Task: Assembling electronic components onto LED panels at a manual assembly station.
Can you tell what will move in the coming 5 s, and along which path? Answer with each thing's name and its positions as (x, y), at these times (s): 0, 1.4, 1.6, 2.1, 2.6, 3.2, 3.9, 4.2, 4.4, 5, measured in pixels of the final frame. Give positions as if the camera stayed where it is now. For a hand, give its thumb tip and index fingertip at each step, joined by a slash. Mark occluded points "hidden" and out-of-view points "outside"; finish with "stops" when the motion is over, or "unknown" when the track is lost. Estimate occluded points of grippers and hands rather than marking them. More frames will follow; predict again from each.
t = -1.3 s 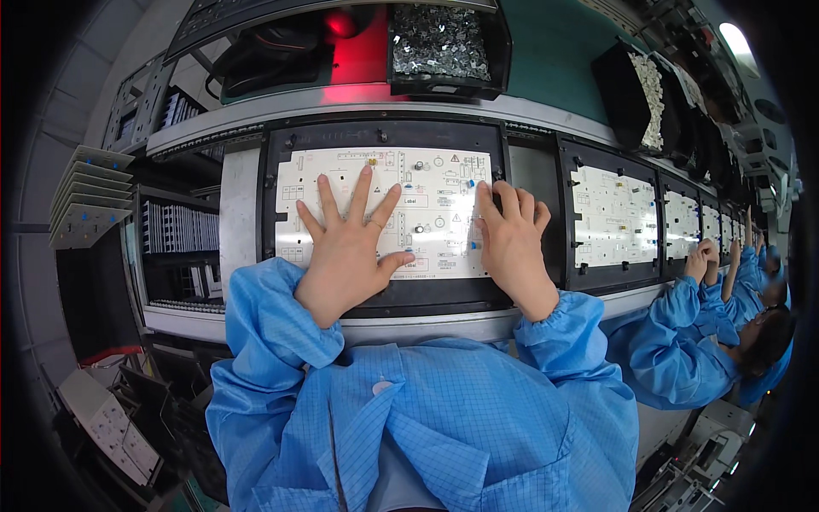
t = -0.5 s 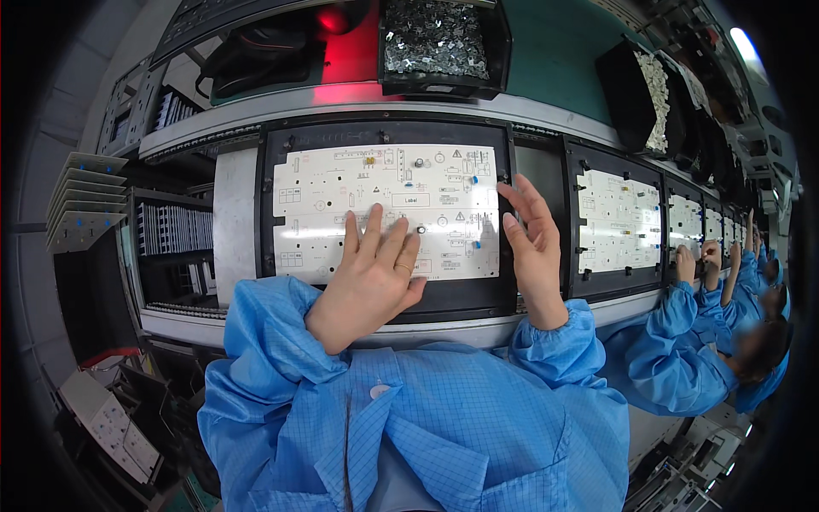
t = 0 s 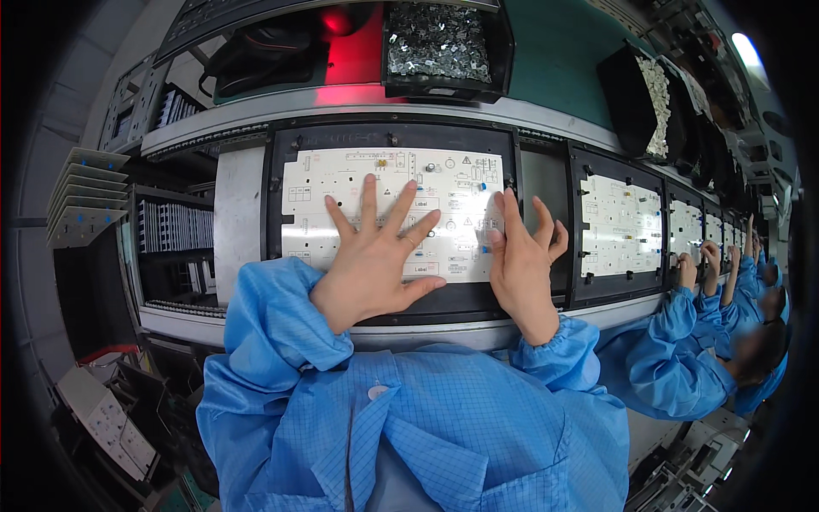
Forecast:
right hand: (500, 234)/(506, 195) (520, 192)/(516, 181) (507, 254)/(512, 237) (512, 253)/(503, 241) (406, 302)/(397, 285) (402, 270)/(390, 258) (378, 291)/(351, 267) stops

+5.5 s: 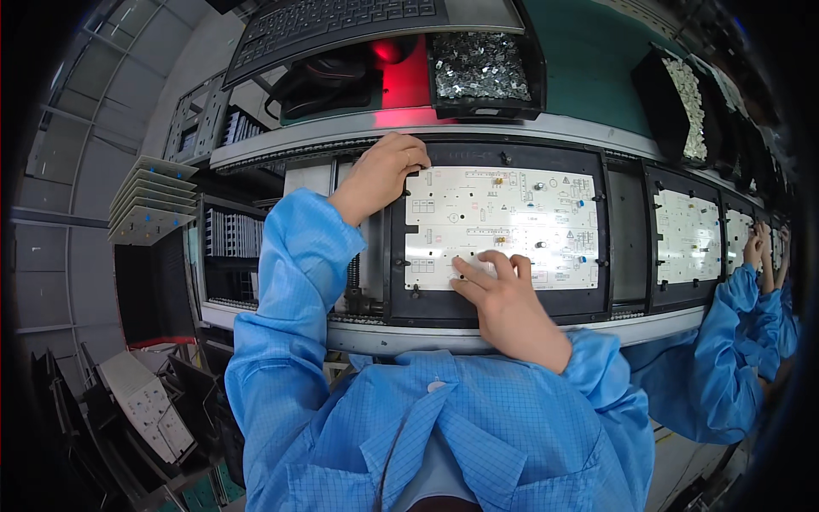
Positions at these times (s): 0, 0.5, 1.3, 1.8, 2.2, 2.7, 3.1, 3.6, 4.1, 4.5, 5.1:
white circuit board panel: (503, 228) (503, 228) (425, 227) (385, 229) stops
black carrier tray: (500, 230) (498, 231) (427, 232) (387, 233) stops
bunch of small metal terminals: hidden hidden (473, 80) (468, 75) (421, 222) (438, 232) stops
left hand: (417, 171)/(424, 163) (392, 203)/(384, 169) (324, 222)/(320, 200) (248, 272)/(245, 256) (332, 258)/(330, 240) (421, 228)/(419, 216) (420, 224)/(417, 219) (415, 225)/(416, 217) (443, 189)/(446, 180) (438, 183)/(441, 179) (448, 174)/(447, 171)
right hand: (486, 298)/(461, 280) (505, 161)/(503, 152) (472, 84)/(475, 71) (476, 75)/(469, 71) (432, 220)/(424, 217) (471, 67)/(461, 60) (480, 64)/(477, 58) (469, 210)/(459, 205) (492, 207)/(486, 203) (514, 200)/(509, 194) (512, 199)/(508, 194)

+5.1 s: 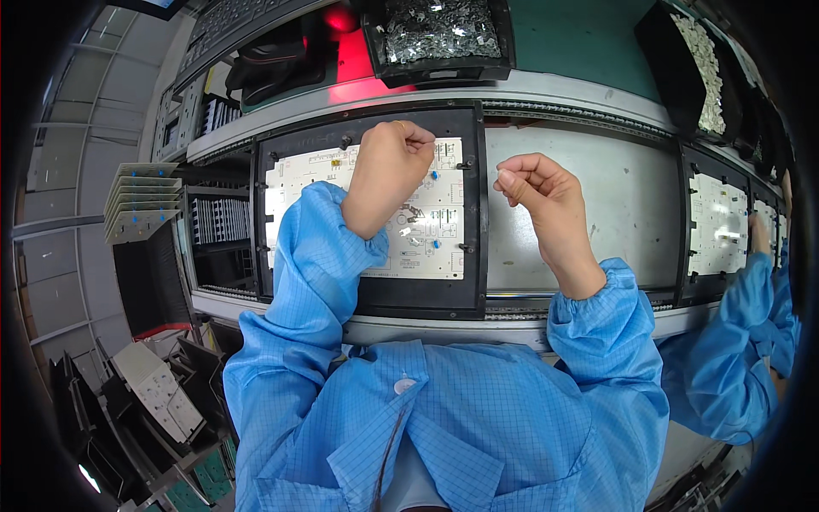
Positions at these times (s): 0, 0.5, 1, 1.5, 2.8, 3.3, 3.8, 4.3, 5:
left hand: (428, 145)/(428, 142) (437, 149)/(437, 137) (421, 189)/(422, 182) (376, 193)/(384, 186) (438, 145)/(440, 138) (425, 188)/(432, 179) (411, 201)/(414, 199) (382, 193)/(388, 185) (441, 214)/(448, 205)
right hand: (500, 174)/(496, 168) (495, 175)/(491, 165) (467, 142)/(465, 123) (471, 134)/(470, 112) (528, 178)/(529, 177) (507, 164)/(504, 156) (484, 139)/(491, 116) (461, 170)/(459, 154) (522, 181)/(517, 173)

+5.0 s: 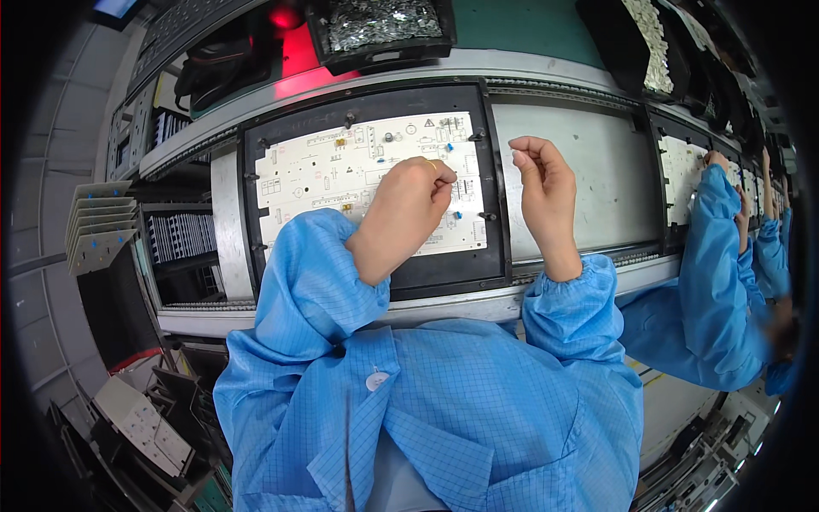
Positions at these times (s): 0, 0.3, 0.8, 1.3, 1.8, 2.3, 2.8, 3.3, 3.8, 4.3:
left hand: (445, 191)/(449, 182) (447, 187)/(449, 176) (455, 188)/(458, 176) (421, 202)/(432, 191) (394, 196)/(405, 185) (367, 197)/(373, 190) (366, 197)/(369, 190) (343, 200)/(342, 197) (347, 205)/(350, 197) (401, 188)/(400, 179)
right hand: (519, 153)/(514, 146) (518, 151)/(512, 146) (509, 151)/(506, 146) (479, 181)/(479, 174) (486, 182)/(486, 170) (486, 181)/(490, 169) (468, 203)/(464, 197) (440, 214)/(443, 207) (514, 187)/(514, 188) (512, 176)/(511, 175)

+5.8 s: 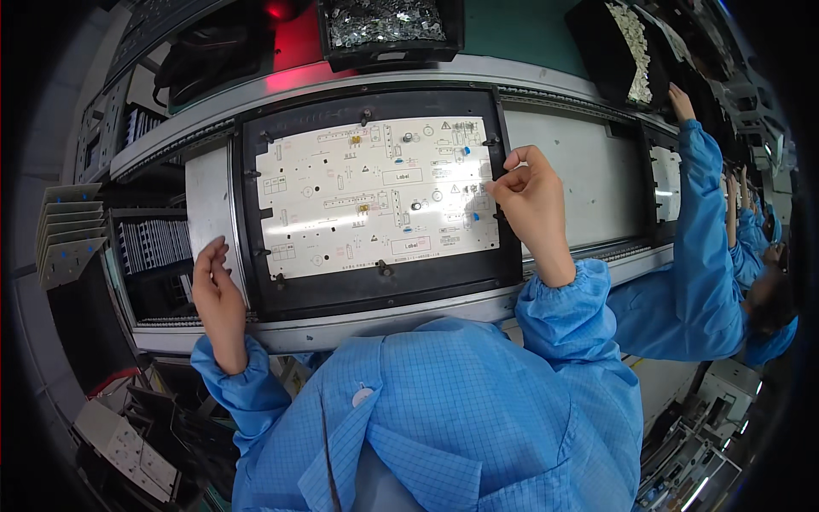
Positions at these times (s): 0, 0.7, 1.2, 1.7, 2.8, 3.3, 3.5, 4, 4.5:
white circuit board panel: (377, 193) (374, 195) (335, 194) (330, 211) stops
black carrier tray: (380, 200) (373, 202) (315, 207) (292, 223) stops
black carrier tray: hidden hidden hidden (169, 429) (161, 448) (98, 308) (143, 259) (189, 223) (184, 235)
left hand: (217, 261)/(218, 238) (239, 270)/(251, 242) (207, 262)/(215, 230) (177, 443)/(184, 460) (175, 476)/(175, 478) (98, 435)/(90, 392) (73, 349)/(96, 324) (102, 264)/(124, 266) (99, 282)/(117, 272)
right hand: (493, 185)/(508, 170) (554, 220)/(557, 203) (241, 292)/(221, 281) (169, 305)/(164, 310) (129, 354)/(123, 346) (110, 317)/(112, 262) (166, 278)/(172, 223) (220, 246)/(231, 205) (213, 259)/(226, 216)

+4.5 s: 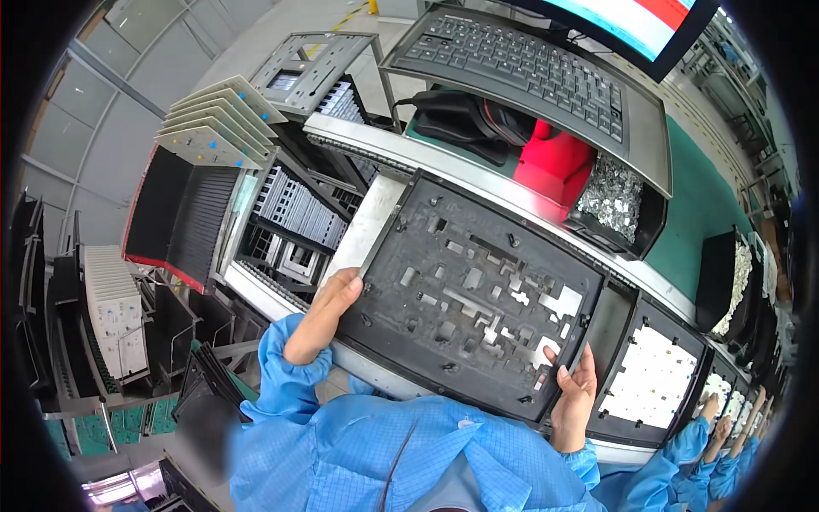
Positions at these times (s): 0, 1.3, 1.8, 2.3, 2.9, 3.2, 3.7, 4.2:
white circuit board panel: (205, 147) (217, 142) (429, 286) (500, 297) (487, 302) (495, 302) stops
left hand: (353, 276)/(368, 274) (202, 134)/(204, 132) (456, 273)/(490, 249) (441, 223)/(460, 204) (443, 236)/(458, 217) (432, 248)/(460, 227) (450, 212)/(454, 198) (446, 215)/(454, 212)
right hand: (560, 366)/(578, 334) (601, 339)/(603, 324) (561, 367)/(624, 276) (621, 296)/(622, 280) (587, 296)/(582, 282) (606, 296)/(611, 281) (594, 329)/(594, 316) (598, 310)/(599, 304)

